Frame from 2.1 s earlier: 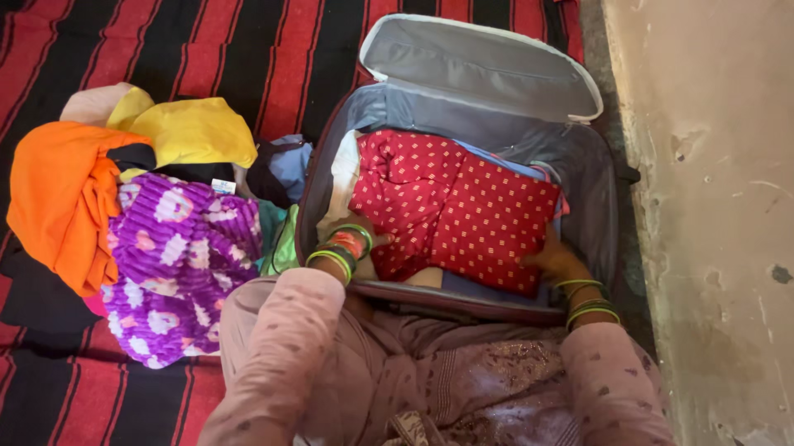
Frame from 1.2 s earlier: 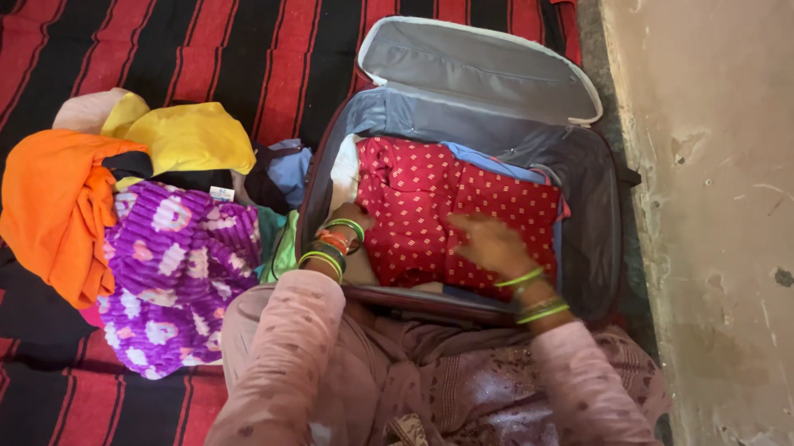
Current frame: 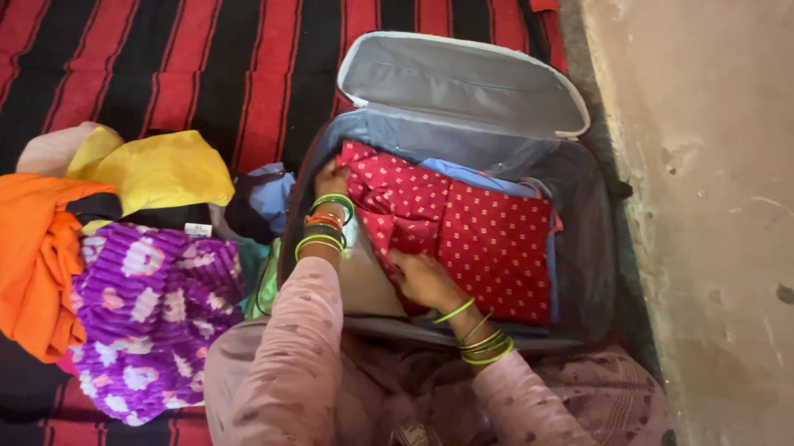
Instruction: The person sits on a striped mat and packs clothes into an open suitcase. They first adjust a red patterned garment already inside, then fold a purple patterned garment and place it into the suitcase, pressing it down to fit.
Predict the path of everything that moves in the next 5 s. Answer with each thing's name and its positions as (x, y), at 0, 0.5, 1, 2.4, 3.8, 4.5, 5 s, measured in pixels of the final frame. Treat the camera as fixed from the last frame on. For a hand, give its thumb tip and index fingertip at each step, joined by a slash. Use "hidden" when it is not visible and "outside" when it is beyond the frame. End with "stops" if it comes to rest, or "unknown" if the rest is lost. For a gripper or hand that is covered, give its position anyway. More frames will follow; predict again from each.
red patterned garment: (462, 235) (492, 256) (485, 251) (495, 252) (492, 253) stops
left hand: (349, 167)/(347, 157) (511, 176)/(505, 158) (442, 257)/(432, 259) (495, 303)/(481, 264) (450, 258)/(431, 237) (437, 247)/(425, 247) (431, 248)/(420, 249)
right hand: (393, 276)/(390, 261) (506, 313)/(512, 293) (510, 281)/(511, 284) (530, 264)/(529, 223) (518, 281)/(525, 236) (509, 291)/(508, 245) (528, 268)/(541, 241)

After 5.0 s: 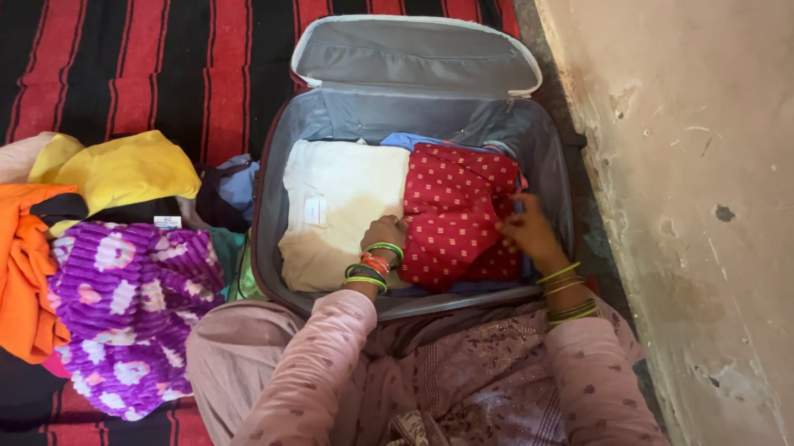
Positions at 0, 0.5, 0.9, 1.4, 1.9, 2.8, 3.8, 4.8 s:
left hand: (406, 220)/(396, 224) (447, 245)/(429, 234) (432, 255)/(441, 241) (440, 228)/(428, 225) (436, 234)/(438, 227) (434, 286)/(442, 251) (427, 213)/(424, 203) (427, 189)/(423, 173)
right hand: (498, 228)/(509, 202) (494, 220)/(493, 220) (499, 213)/(498, 208) (500, 211)/(495, 203) (501, 223)/(503, 221) (494, 189)/(493, 185) (474, 182)/(478, 176) (500, 172)/(501, 163)

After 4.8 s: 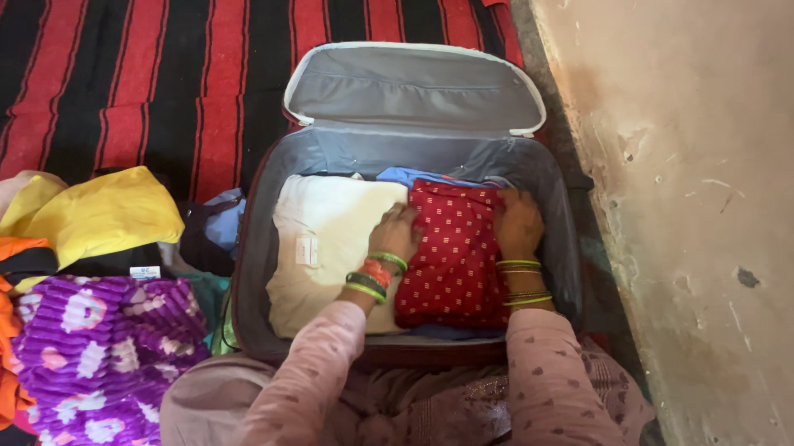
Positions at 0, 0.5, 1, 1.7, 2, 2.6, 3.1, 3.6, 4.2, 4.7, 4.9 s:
red patterned garment: (455, 254) (446, 256) (456, 251) (461, 253) (459, 253) (459, 253) (456, 252) (457, 253) (469, 251) (482, 248) (467, 253)
left hand: (420, 229)/(416, 211) (440, 274)/(439, 221) (440, 339)/(467, 303) (440, 348)/(468, 312) (450, 342)/(481, 303) (477, 312)/(472, 299) (437, 312)/(450, 282) (416, 257)/(399, 238) (415, 290)/(408, 283) (447, 285)/(435, 269) (429, 286)/(422, 270)
right hand: (499, 210)/(500, 201) (464, 214)/(466, 204) (465, 228)/(469, 224) (456, 240)/(467, 218) (478, 227)/(476, 220) (474, 222)/(483, 192) (423, 257)/(410, 233) (434, 232)/(439, 200) (422, 224)/(430, 215) (460, 227)/(470, 199) (488, 218)/(511, 198)

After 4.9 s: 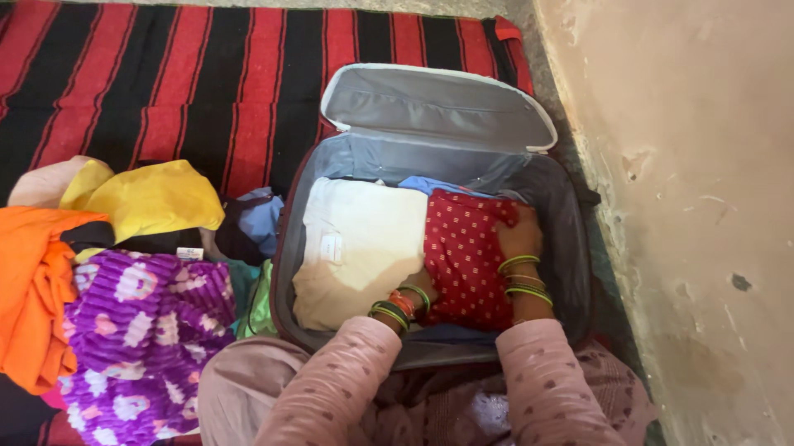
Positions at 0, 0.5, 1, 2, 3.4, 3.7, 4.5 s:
left hand: (436, 289)/(429, 274) (440, 260)/(417, 242) (437, 257)/(422, 236) (444, 289)/(421, 257) (438, 333)/(465, 292) stops
right hand: (495, 225)/(517, 207) (492, 241)/(513, 227) (508, 225)/(514, 214) (522, 248)/(533, 224) (462, 227)/(479, 204) (438, 226)/(440, 205) (474, 219)/(488, 196)

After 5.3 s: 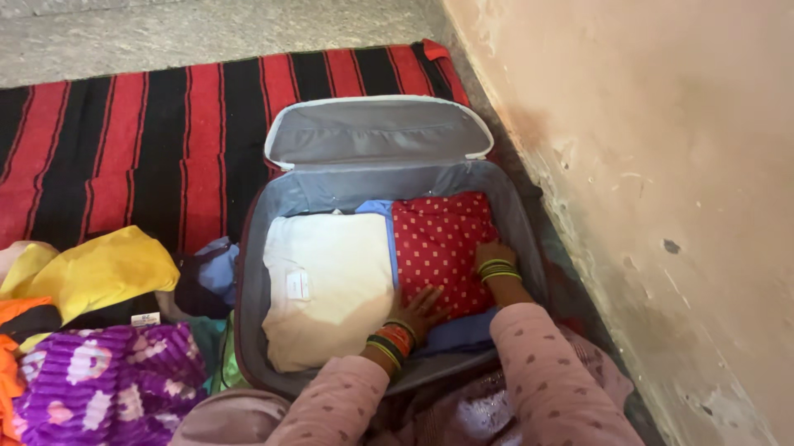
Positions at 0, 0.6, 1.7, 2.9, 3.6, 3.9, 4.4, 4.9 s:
left hand: (426, 340)/(449, 309) (439, 317)/(436, 308) (417, 313)/(428, 290) (425, 328)/(429, 287) (424, 320)/(424, 276) (421, 316)/(425, 272) (433, 324)/(421, 274) (436, 304)/(420, 263)
right hand: (477, 253)/(479, 253) (479, 277)/(481, 281) (403, 257)/(408, 230) (432, 237)/(444, 209) (399, 248)/(403, 210) (421, 252)/(431, 220) (411, 257)/(409, 224) (431, 239)/(447, 211)

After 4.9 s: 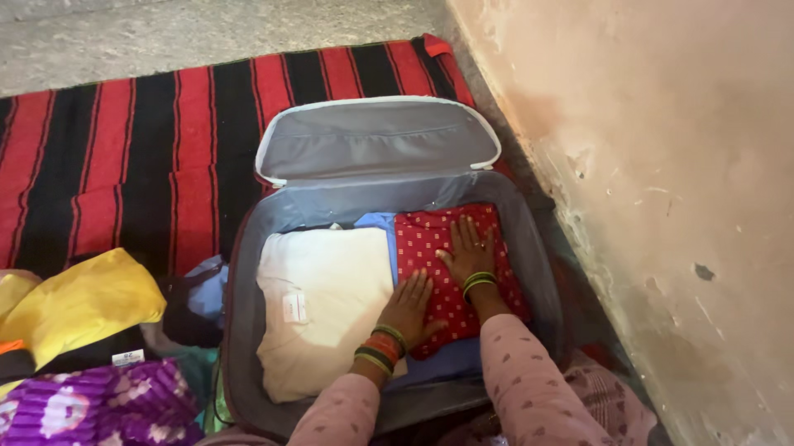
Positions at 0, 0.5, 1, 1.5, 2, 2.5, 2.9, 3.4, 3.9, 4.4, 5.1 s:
left hand: (444, 322)/(427, 277) (445, 260)/(430, 229) (432, 253)/(419, 226) (430, 253)/(419, 224) (442, 267)/(437, 242) (443, 272)/(429, 243) (462, 311)/(447, 272) (427, 319)/(433, 296) (436, 348)/(435, 305) (439, 353)/(423, 323) (86, 412)/(60, 390)
right hand: (439, 251)/(455, 220) (444, 251)/(458, 223) (433, 250)/(445, 220) (424, 254)/(434, 219) (438, 251)/(446, 222) (445, 251)/(463, 221) (463, 275)/(472, 240) (489, 301)/(490, 277) (473, 334)/(459, 314) (445, 352)/(435, 322) (405, 348)/(398, 329)

